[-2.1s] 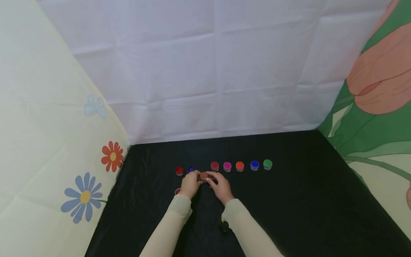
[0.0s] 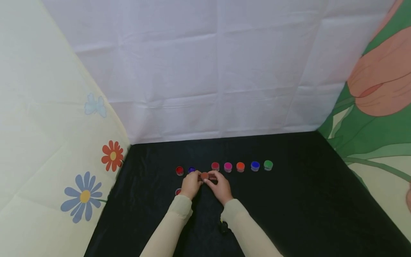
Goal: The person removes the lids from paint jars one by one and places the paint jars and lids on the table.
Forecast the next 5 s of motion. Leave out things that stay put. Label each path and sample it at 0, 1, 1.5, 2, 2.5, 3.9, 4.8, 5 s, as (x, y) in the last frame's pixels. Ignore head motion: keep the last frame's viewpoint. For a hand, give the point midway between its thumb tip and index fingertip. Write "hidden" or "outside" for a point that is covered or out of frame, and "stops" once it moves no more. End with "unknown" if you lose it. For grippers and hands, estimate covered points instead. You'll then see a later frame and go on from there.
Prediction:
brown paint jar: (205, 179) (205, 179) (203, 178) (204, 178) (205, 175) (204, 169) stops
brown paint jar lid: (205, 176) (205, 175) (208, 174) (213, 180) (209, 189) (206, 195) stops
left hand: (211, 179) (211, 179) (211, 180) (213, 180) (212, 177) (209, 176) (221, 171) (221, 171)
right hand: (213, 177) (214, 176) (217, 174) (222, 182) (215, 191) (219, 192) (231, 173) (230, 173)

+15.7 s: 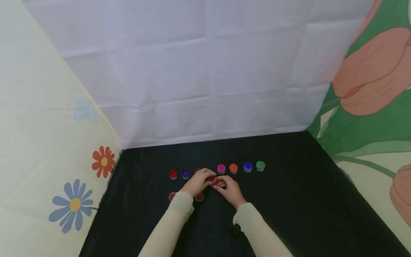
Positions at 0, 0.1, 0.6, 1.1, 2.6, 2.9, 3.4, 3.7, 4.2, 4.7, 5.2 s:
red paint jar: (214, 183) (214, 183) (214, 183) (213, 181) (210, 172) stops
red paint jar lid: (212, 179) (212, 180) (212, 179) (203, 177) (213, 195) (213, 195) hidden hidden hidden hidden hidden
pink paint jar with lid: (221, 169) (221, 169) (221, 169) (221, 169) (221, 169) (221, 169) (221, 169) (221, 169) (221, 171) (223, 177) (224, 181)
left hand: (222, 179) (223, 180) (222, 178) (216, 177) (222, 195) (223, 189) (227, 178) (227, 177) (226, 177) (228, 179) (229, 179)
right hand: (223, 183) (223, 184) (223, 183) (223, 182) (223, 177) (233, 176) (236, 173) (235, 173) (235, 174) (236, 178) (235, 182)

